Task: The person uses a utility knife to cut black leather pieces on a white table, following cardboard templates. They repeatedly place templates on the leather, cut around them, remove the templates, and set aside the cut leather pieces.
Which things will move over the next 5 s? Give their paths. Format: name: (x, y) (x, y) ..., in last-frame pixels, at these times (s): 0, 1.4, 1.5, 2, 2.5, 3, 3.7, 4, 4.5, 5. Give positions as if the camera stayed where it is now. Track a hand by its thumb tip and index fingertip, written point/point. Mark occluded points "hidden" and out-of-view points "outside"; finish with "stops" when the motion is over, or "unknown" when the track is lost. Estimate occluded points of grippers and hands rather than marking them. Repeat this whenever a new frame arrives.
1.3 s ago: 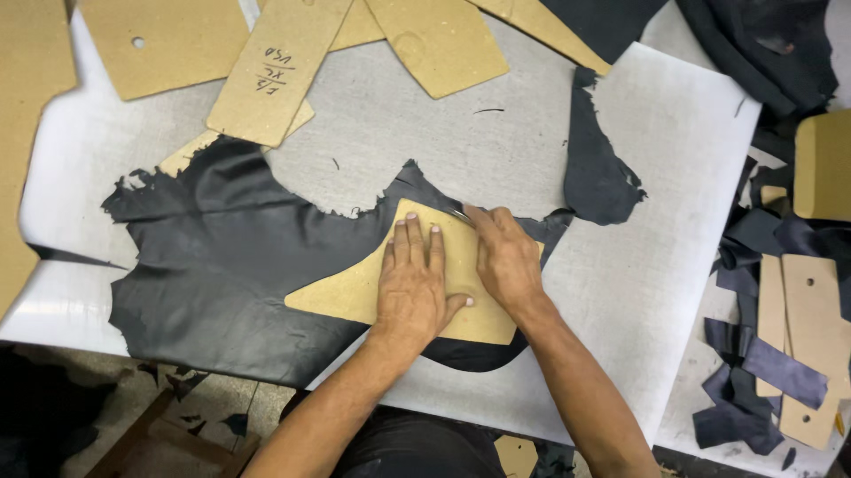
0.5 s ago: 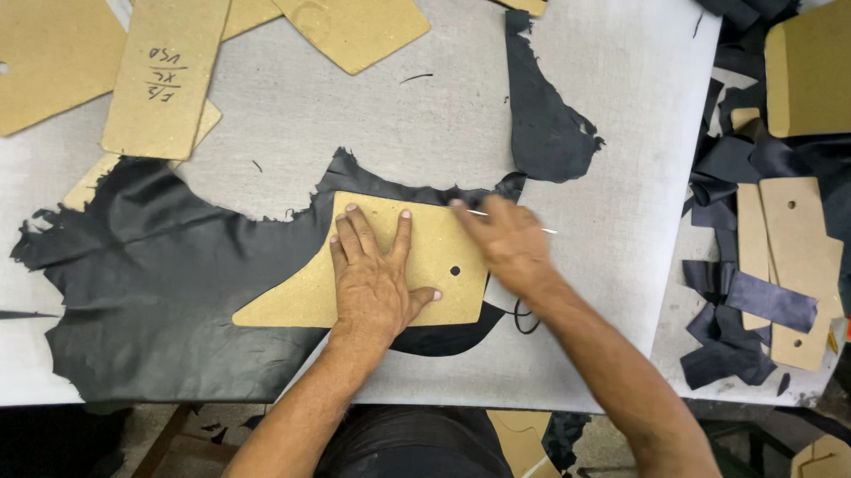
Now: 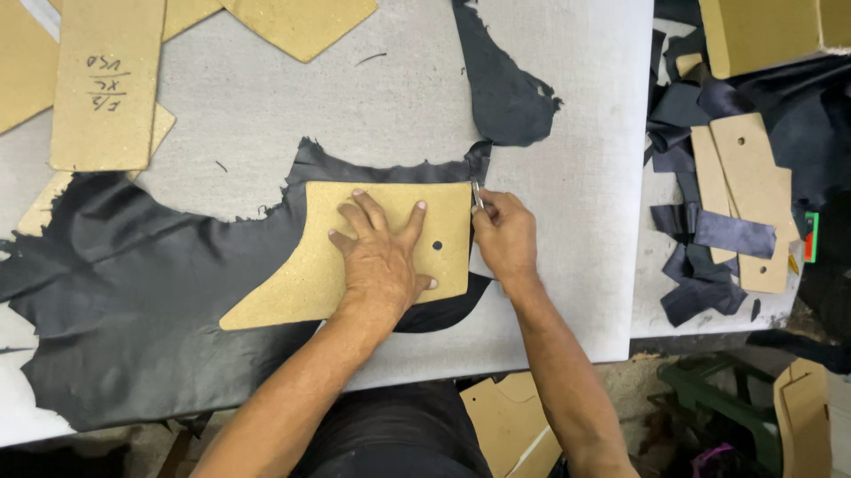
metal utility knife: (479, 199) (262, 332) (258, 338) (326, 311) (516, 291) (287, 264) (339, 114) (348, 118) (479, 287) (471, 251)
curved pointed cardboard template: (370, 255) (414, 222) (415, 223) (400, 225) (390, 231) (410, 207) (410, 238) (400, 240) (400, 241) (428, 5)
left hand: (432, 285)/(419, 210) (300, 258)/(339, 240) (297, 259)/(340, 241) (279, 298)/(329, 245) (268, 291)/(321, 241) (381, 327)/(341, 286) (382, 321)/(346, 277) (381, 315)/(347, 293) (351, 267)/(326, 241) (370, 137)/(371, 107)
right hand: (476, 208)/(476, 192) (255, 336)/(255, 321) (254, 342)/(253, 324) (301, 331)/(279, 306) (519, 284)/(501, 278) (279, 288)/(244, 279) (353, 157)/(327, 161) (370, 140)/(333, 134) (473, 290)/(480, 275) (463, 258)/(476, 267)

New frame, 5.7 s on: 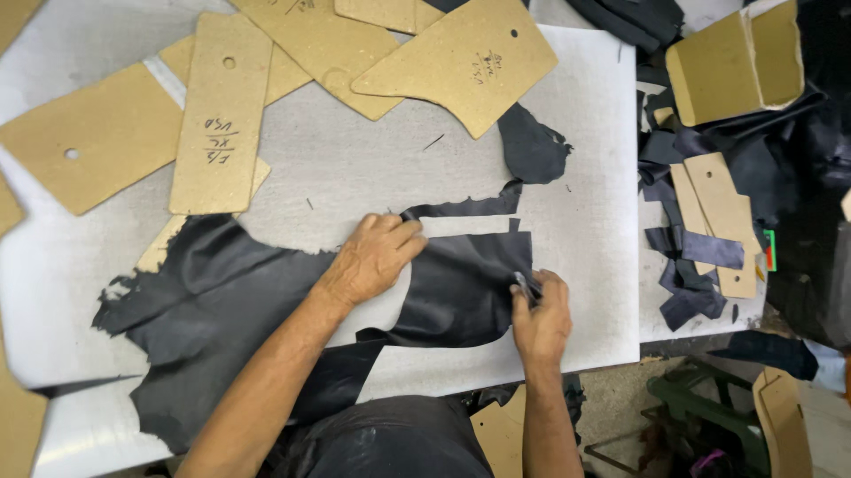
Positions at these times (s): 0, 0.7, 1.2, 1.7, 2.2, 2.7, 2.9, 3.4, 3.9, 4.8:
metal utility knife: (524, 287) (529, 157) (544, 167) (595, 276) (442, 295) (415, 244) (397, 258) (368, 257) (519, 283) (506, 224)
large black leather hide: (219, 325) (224, 291) (221, 291) (220, 303) (210, 322) (215, 317) (208, 315) (192, 311) (218, 309) (236, 329)
curved black leather panel: (459, 285) (450, 231) (475, 53) stops
ragged leather strip with wide end: (533, 150) (533, 150) (516, 172) (568, 272) (565, 270) (565, 270) (565, 270) (565, 270) (565, 270) hidden
thin leather sliver: (513, 243) (513, 243) (513, 243) (513, 243) (513, 243) (513, 243) (513, 243) (513, 243) (513, 243) (503, 261)
left hand: (405, 249)/(421, 242) (416, 226)/(409, 211) (382, 201)/(381, 189) (381, 198)/(385, 187) (343, 247)/(340, 233) (375, 228)/(363, 233) (358, 240)/(341, 238) (356, 244)/(338, 243) (367, 249)/(342, 243) (426, 421)/(429, 419)
right hand: (515, 285)/(538, 272) (497, 159)/(490, 168) (528, 175)/(546, 170) (601, 285)/(599, 273) (449, 314)/(444, 284) (414, 258)/(417, 232) (400, 273)/(401, 248) (367, 271)/(365, 247) (511, 291)/(529, 277) (497, 236)/(514, 233)

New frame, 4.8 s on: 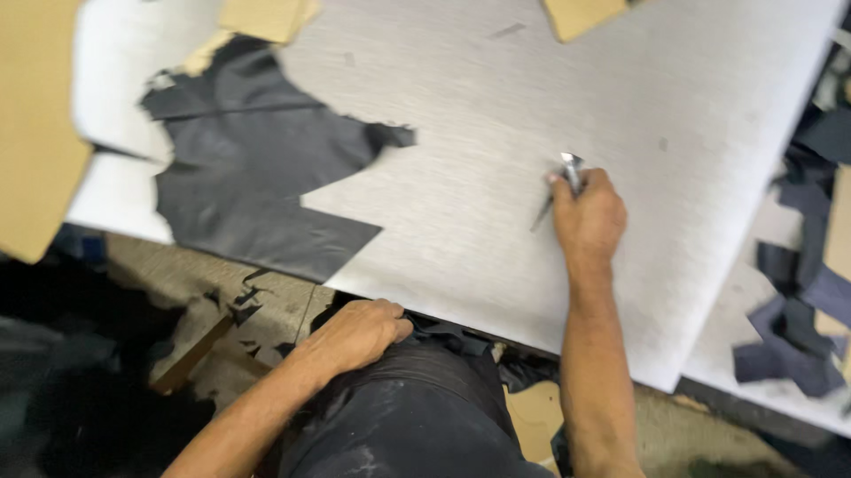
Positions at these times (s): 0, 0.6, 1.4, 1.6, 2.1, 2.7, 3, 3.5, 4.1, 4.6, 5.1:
metal utility knife: (573, 173) (586, 192) (299, 71) (375, 174) (699, 245) (743, 220) stops
large black leather hide: (253, 166) (258, 170) (247, 175) (226, 243) (344, 226) (390, 192) (387, 190) (381, 183) (383, 190) (383, 195) (356, 192)
thin leather sliver: (547, 207) (566, 189) hidden hidden hidden hidden hidden hidden hidden hidden hidden
left hand: (397, 335)/(401, 335) (234, 253)/(186, 227) (235, 275)/(239, 272) (177, 311)/(189, 306) (329, 172)/(318, 154) (391, 216)/(376, 157) (526, 191)/(524, 121) (603, 304)/(627, 243) (409, 206)/(394, 142) (389, 203)/(387, 144) (329, 181)/(317, 121)
right hand: (556, 181)/(578, 187) (561, 199)/(564, 212) (275, 89)/(302, 76) (352, 190)/(370, 191) (654, 252)/(672, 251) (664, 247)/(684, 258) (617, 276)/(622, 295) (618, 282)/(635, 280) (459, 218)/(486, 155) (567, 119)/(630, 69) (440, 178)/(491, 126)

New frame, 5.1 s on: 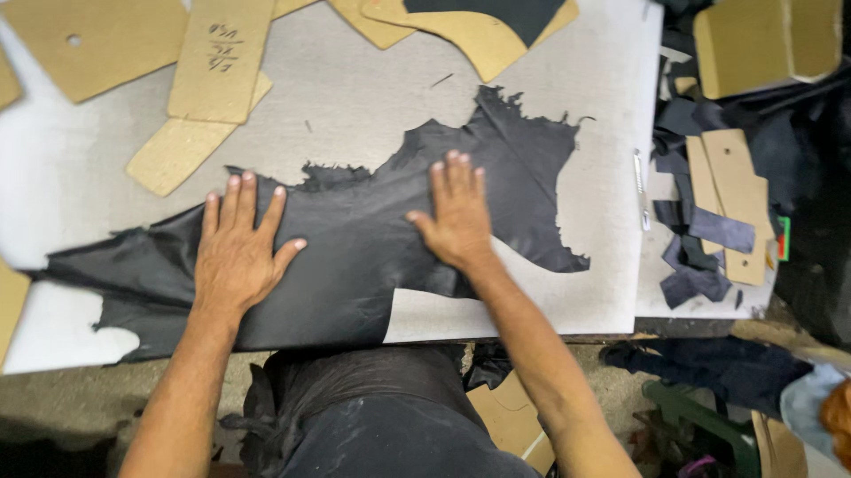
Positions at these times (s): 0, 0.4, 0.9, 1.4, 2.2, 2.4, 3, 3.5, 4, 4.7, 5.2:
large black leather hide: (339, 246) (362, 229) stops
long cardboard collar template: (372, 20) (372, 20) (372, 20) (372, 20) outside outside (275, 70) stops
notched cardboard template with hole: outside outside outside outside outside outside outside outside (161, 73) (384, 183) (443, 210)
rectangular cardboard template marked F/S XL: (221, 53) (221, 53) (221, 53) (221, 53) (221, 53) (192, 38) (185, 96) stops
left hand: (306, 242)/(280, 188) (311, 239)/(282, 184) (310, 241)/(284, 187) (325, 141)/(308, 103) (376, 3)/outside (342, 43)/outside outside outside (100, 193)/(54, 154) (342, 276)/(326, 254) (383, 275)/(375, 260)
right hand: (406, 213)/(439, 160) (362, 229)/(385, 174) (433, 137)/(463, 95) (432, 147)/(467, 106) (443, 150)/(471, 115) (445, 147)/(472, 113) (433, 147)/(465, 113) (422, 145)/(464, 104) (337, 259)/(356, 193) (566, 164)/(582, 131) (527, 238)/(529, 218)

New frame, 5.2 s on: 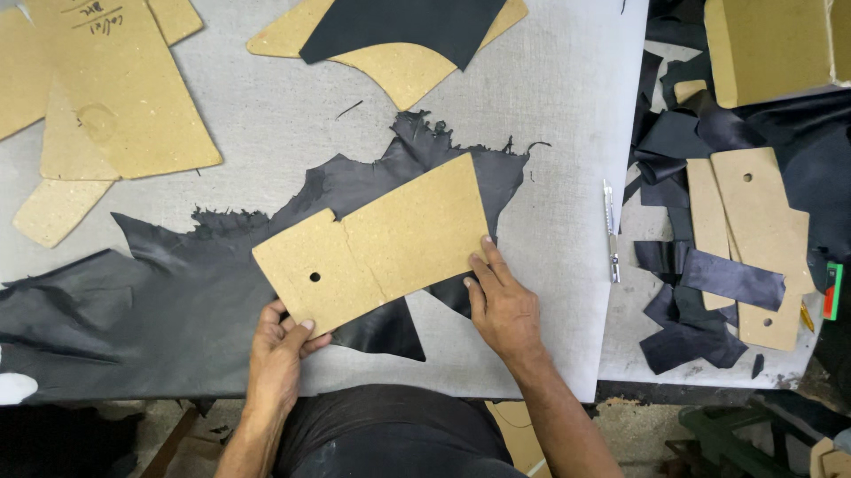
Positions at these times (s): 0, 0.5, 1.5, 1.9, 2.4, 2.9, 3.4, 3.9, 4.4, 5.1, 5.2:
metal utility knife: (610, 231) (610, 231) (610, 231) (610, 231) (610, 231) (610, 231) (610, 231) (625, 198) (605, 218) (290, 229) (294, 229)
notched cardboard template with hole: (379, 246) (383, 239) (387, 237) (394, 241) (385, 244) (376, 235) (377, 234) (369, 231) (377, 227) (414, 220) (414, 222)
left hand: (307, 318)/(303, 299) (319, 323)/(268, 287) (316, 350)/(292, 314) (327, 350)/(309, 320) (326, 349)/(305, 323) (323, 345)/(304, 319) (322, 343)/(302, 318) (347, 338)/(337, 310) (362, 325)/(345, 291) (379, 293)/(351, 257) (377, 293)/(352, 258)
right hand: (471, 282)/(475, 258) (469, 268)/(472, 244) (483, 249)/(483, 228) (484, 243)/(485, 227) (480, 244)/(482, 226) (471, 236)/(472, 215) (472, 244)/(475, 221) (620, 205)/(633, 188) (613, 207)/(619, 184) (294, 252)/(266, 249) (300, 251)/(269, 249)

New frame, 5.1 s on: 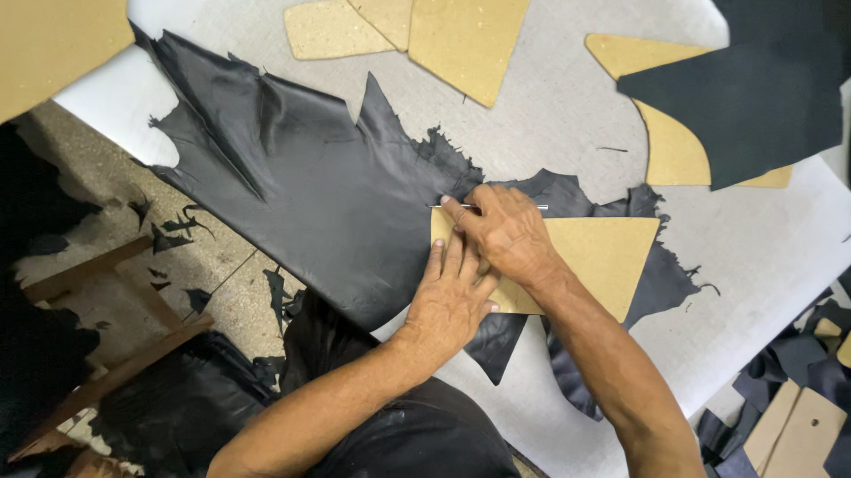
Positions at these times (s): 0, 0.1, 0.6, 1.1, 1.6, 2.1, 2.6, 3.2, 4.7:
metal utility knife: (489, 207) (489, 208) (579, 212) (522, 218) (574, 234) (721, 242) (645, 245) hidden (470, 333)
notched cardboard template with hole: (548, 263) (546, 264) (539, 263) (535, 263) (532, 265) (521, 264) (510, 262) (517, 255) (540, 263)
left hand: (495, 306)/(492, 258) (491, 303)/(491, 259) (494, 297)/(503, 240) (490, 286)/(501, 215) (491, 292)/(500, 215) (484, 301)/(489, 221) (587, 303)/(620, 232) (591, 305)/(622, 235) (446, 254)/(529, 231)
right hand: (464, 222)/(446, 202) (467, 225)/(447, 203) (561, 224)/(539, 199) (528, 239)/(524, 212) (547, 246)/(531, 217) (686, 243)/(670, 224) (643, 257)/(648, 229) (648, 398)/(638, 382) (463, 339)/(454, 317)

